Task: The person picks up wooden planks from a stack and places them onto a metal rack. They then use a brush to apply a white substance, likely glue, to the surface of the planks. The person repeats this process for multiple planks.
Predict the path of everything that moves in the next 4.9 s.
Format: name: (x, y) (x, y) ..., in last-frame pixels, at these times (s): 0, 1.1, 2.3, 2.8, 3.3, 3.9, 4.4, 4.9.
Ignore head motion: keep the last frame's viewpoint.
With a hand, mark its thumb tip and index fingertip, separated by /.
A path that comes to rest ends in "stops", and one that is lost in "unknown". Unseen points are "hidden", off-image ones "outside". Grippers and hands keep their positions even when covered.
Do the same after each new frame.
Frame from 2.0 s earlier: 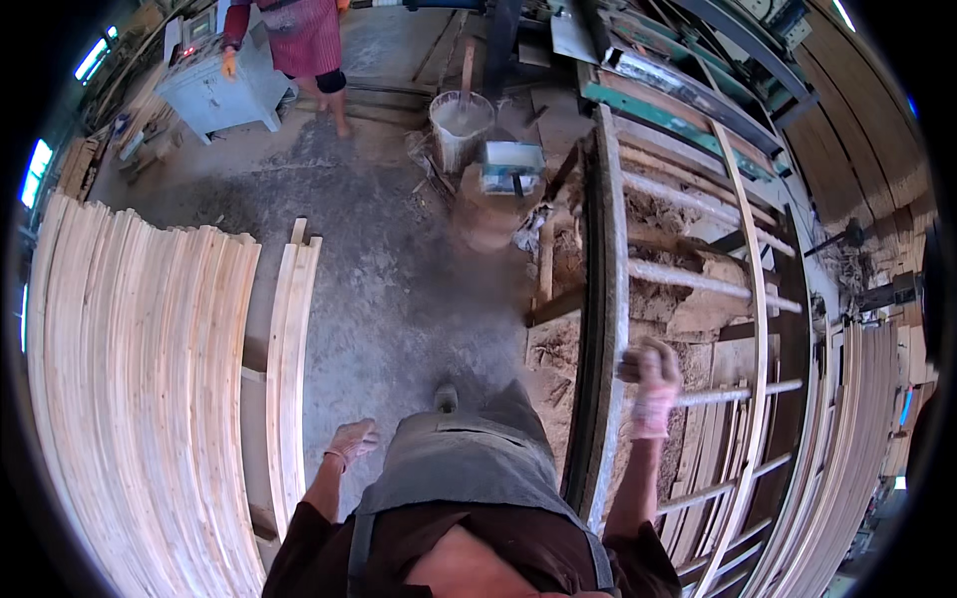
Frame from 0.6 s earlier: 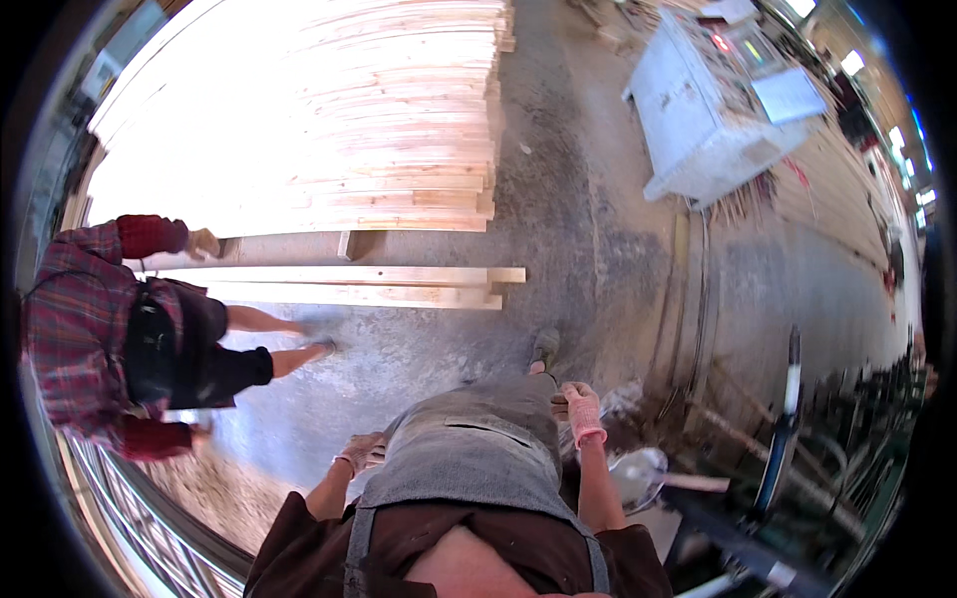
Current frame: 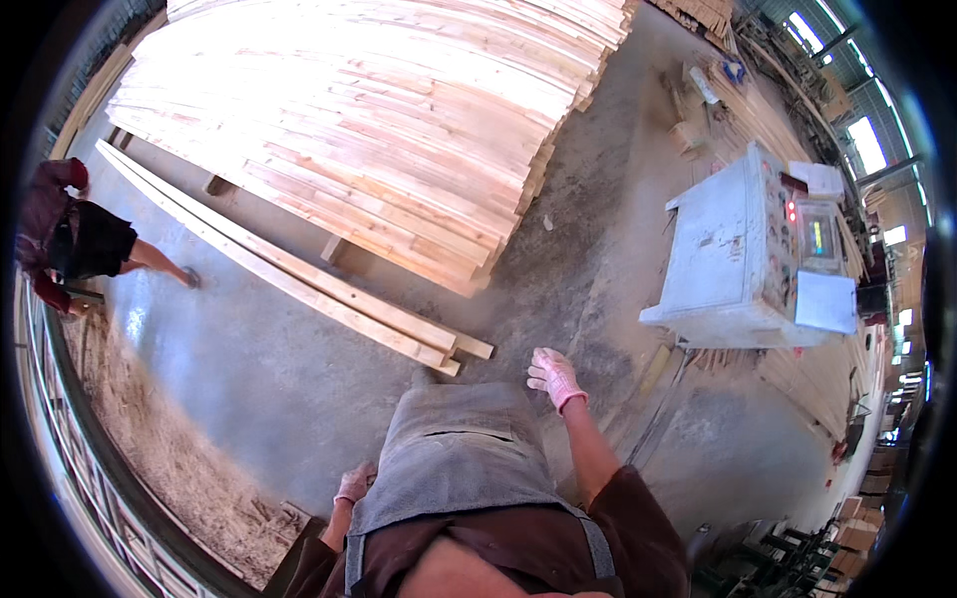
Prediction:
bundle of long wooden planks: hidden (486, 73) (499, 75) (459, 68) (474, 68) (462, 82) (446, 57) (447, 40)
left hand: (374, 464)/(377, 471) (518, 278)/(523, 288) (552, 113)/(543, 124) (529, 120)/(540, 138) (535, 112)/(551, 121) (542, 130)/(538, 136) (543, 122)/(538, 121) (528, 105)/(541, 116)
right hand: (538, 352)/(538, 351) (593, 114)/(595, 118) (570, 141)/(569, 138) (569, 139)/(567, 145) (573, 141)/(569, 141) (561, 152)/(559, 148) (585, 85)/(580, 91) (531, 89)/(526, 100)

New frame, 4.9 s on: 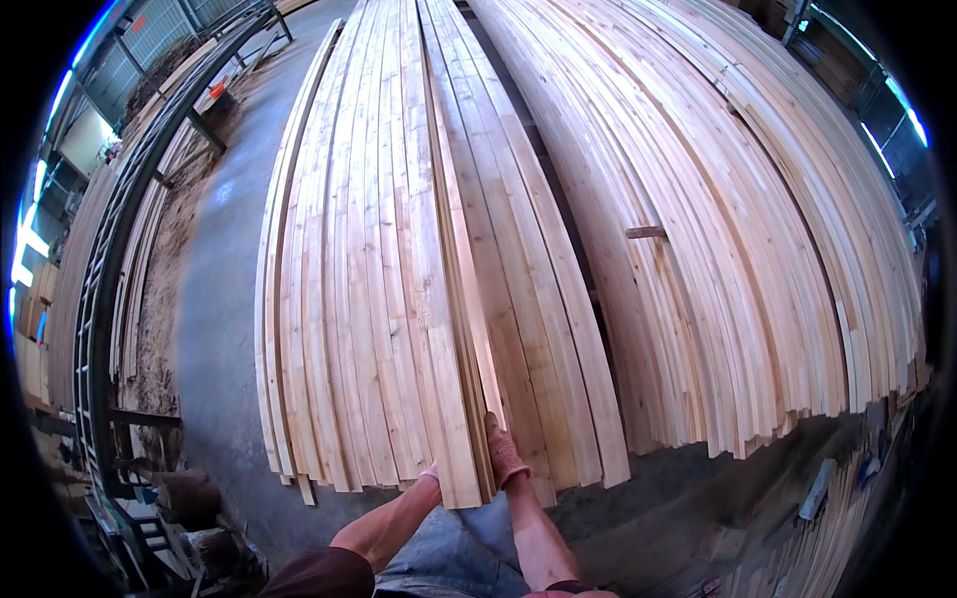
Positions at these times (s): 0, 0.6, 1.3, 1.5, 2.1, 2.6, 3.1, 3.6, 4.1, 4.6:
bundle of long wooden planks: (449, 269) (438, 259) (383, 294) (293, 294) (184, 331) (134, 326) (114, 320) (106, 319) (89, 320) (76, 341)
left hand: (456, 437)/(483, 451) (461, 434)/(492, 448) (396, 453)/(437, 462) (338, 465)/(384, 472) (227, 462)/(260, 471) (170, 455)/(190, 463) (129, 431)/(145, 445) (123, 450)/(135, 465) (91, 382)/(96, 388) (91, 447)/(92, 448)
right hand: (481, 426)/(479, 424) (493, 391)/(479, 405) (477, 488)/(459, 490) (481, 540)/(465, 532) (275, 510)/(280, 504) (185, 470)/(183, 458) (149, 421)/(143, 413) (120, 327)/(120, 340) (100, 375)/(104, 384) (80, 415)/(86, 421)

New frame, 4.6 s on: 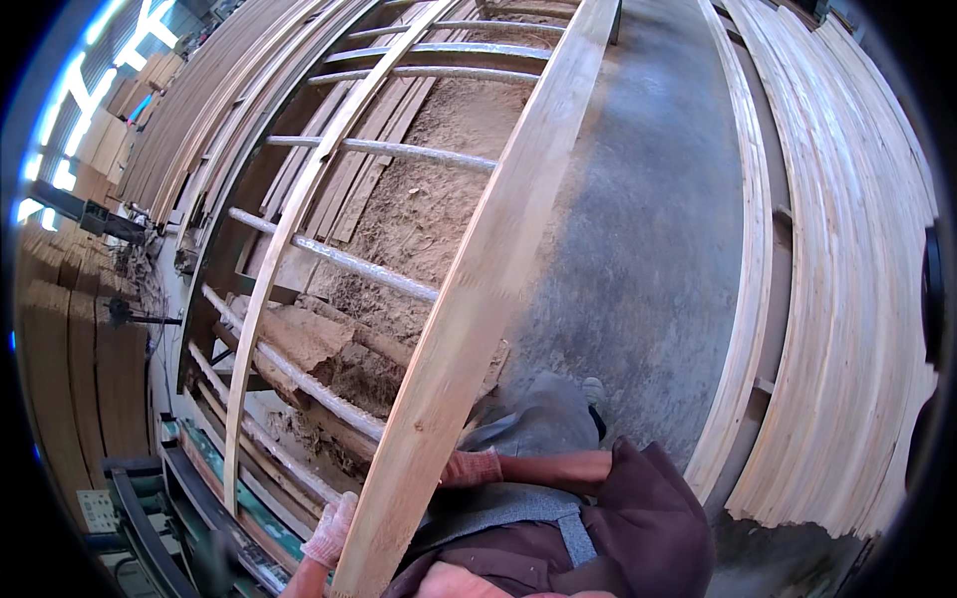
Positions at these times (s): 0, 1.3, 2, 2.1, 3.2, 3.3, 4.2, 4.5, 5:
bundle of long wooden planks: (501, 247) (473, 361) (383, 388) (385, 388) (405, 408) (402, 405) (376, 444) (363, 432) (354, 431)
left hand: (365, 515)/(361, 509) (371, 461)/(375, 474) (386, 474)/(355, 467) (385, 473)/(354, 465) (361, 578)/(352, 588) (367, 585)/(360, 594) (328, 586)/(340, 581) (334, 589)/(343, 585) (335, 588)/(348, 581)
right hand: (406, 485)/(394, 475) (408, 391)/(408, 322) (342, 352)/(348, 332) (342, 352)/(348, 331) (317, 384)/(339, 359) (310, 368)/(325, 353) (372, 399)/(376, 385) (360, 369)/(361, 355) (389, 418)/(389, 391)

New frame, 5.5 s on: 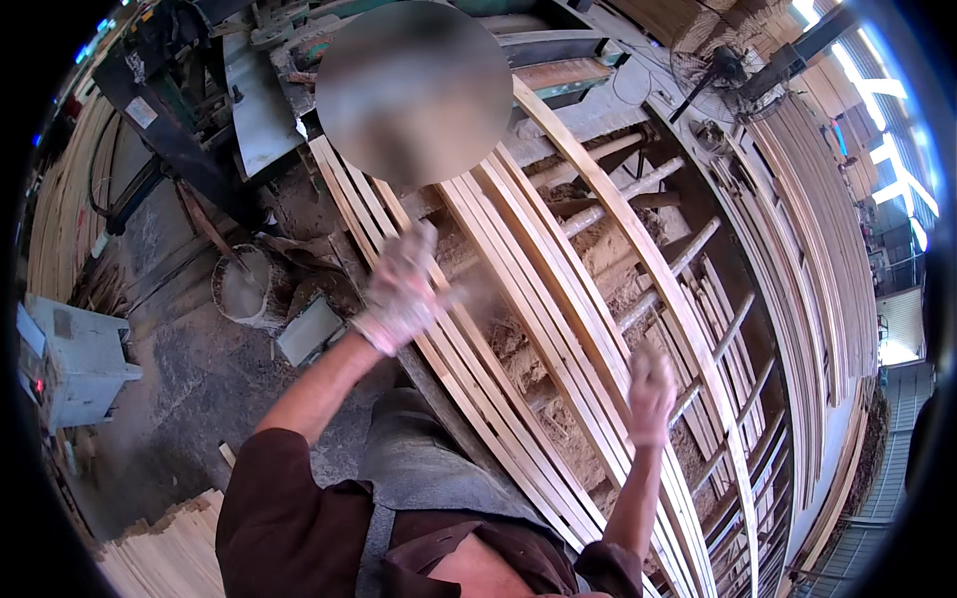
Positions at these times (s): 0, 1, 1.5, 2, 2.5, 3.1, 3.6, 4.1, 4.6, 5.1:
single long wooden plank: hidden hidden outside outside outside (256, 551) (242, 569) (233, 573) (235, 583) (273, 580)
left hand: (462, 291)/(426, 220) (395, 465)/(398, 441) (222, 468)/(222, 459) (263, 548)/(268, 536) (242, 522)/(255, 529) (232, 511)/(239, 518) (229, 503)/(238, 503) (234, 507)/(241, 507) (234, 518)/(243, 512) (242, 541)/(241, 533)
right hand: (636, 355)/(641, 346) (610, 364)/(599, 334) (240, 314)/(248, 313) (171, 487)/(174, 481) (203, 483)/(203, 475) (226, 463)/(228, 459) (196, 487)/(197, 483) (203, 498)/(205, 487) (199, 494)/(200, 486) (217, 514)/(218, 507)

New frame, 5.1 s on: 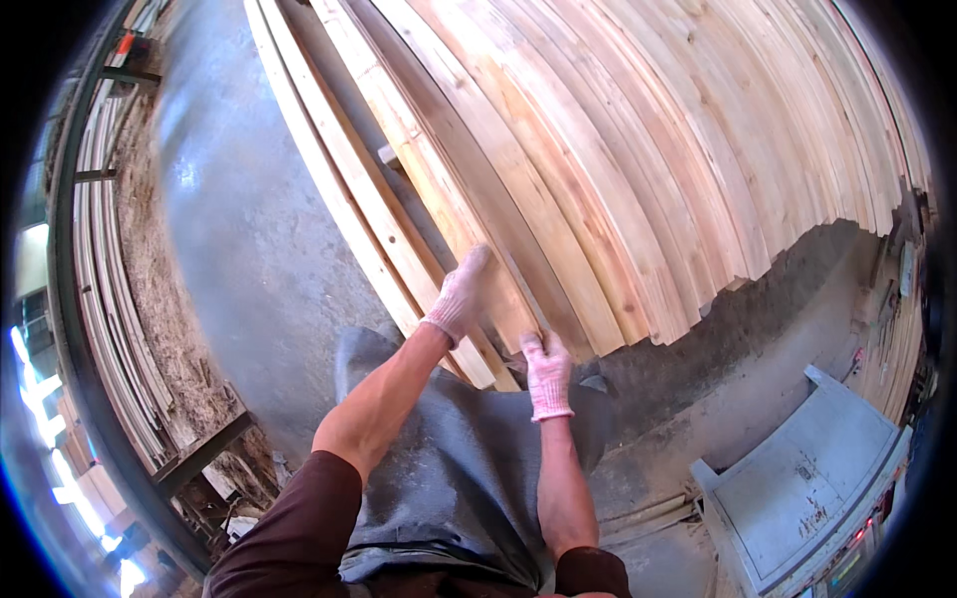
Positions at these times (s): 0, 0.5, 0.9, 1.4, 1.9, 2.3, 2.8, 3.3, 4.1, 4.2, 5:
single long wooden plank: (411, 142) (257, 68) (92, 150) (47, 372) hidden (57, 300) (53, 369) (51, 412) (72, 461) (75, 459) (162, 472)
left hand: (479, 250)/(495, 255) (421, 274)/(455, 283) (331, 414)/(367, 410) (279, 559)/(296, 541) (238, 583)/(257, 565) (187, 569)/(210, 557) (186, 583)/(194, 570) (158, 567)/(165, 565) (203, 589)/(206, 589) (198, 579)/(201, 577) (159, 538)/(169, 543)
right hand: (525, 333)/(530, 334) (488, 353)/(506, 337) (390, 485)/(416, 456) (300, 474)/(317, 474) (119, 287)/(138, 309) (63, 287)/(76, 312) (64, 377)/(79, 394) (105, 477)/(112, 478) (116, 511)/(128, 515) (120, 509)/(132, 511) (122, 490)/(132, 488)

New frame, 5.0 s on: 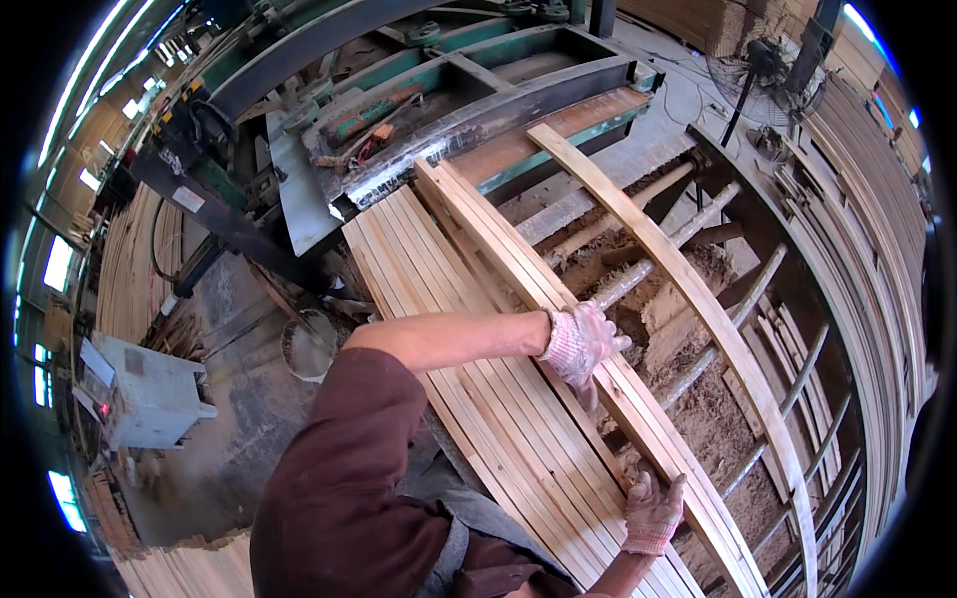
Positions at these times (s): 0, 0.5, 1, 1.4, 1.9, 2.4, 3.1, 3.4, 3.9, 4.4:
bundle of long wooden planks: (531, 456) (531, 456) (531, 456) (531, 456) (691, 597) outside (654, 582) stops
single long wooden plank: (650, 411) (648, 411) (650, 416) (640, 426) (721, 556) (713, 563) hidden hidden hidden hidden
left hand: (590, 403)/(618, 335) (580, 382)/(622, 337) (624, 402)/(629, 356) (616, 412)/(630, 367) (606, 394)/(632, 360) (592, 393)/(611, 366) (650, 447)/(667, 429) (650, 570)/(680, 553) (611, 568)/(599, 564) (382, 520)/(381, 506)
right hand: (690, 475)/(668, 464) (661, 469)/(704, 448) (637, 464)/(682, 427) (664, 447)/(673, 440) (688, 455)/(680, 471) (671, 468)/(659, 479) (768, 505)/(742, 443) (742, 537)/(717, 476) (669, 524)/(617, 484) (397, 437)/(401, 445)

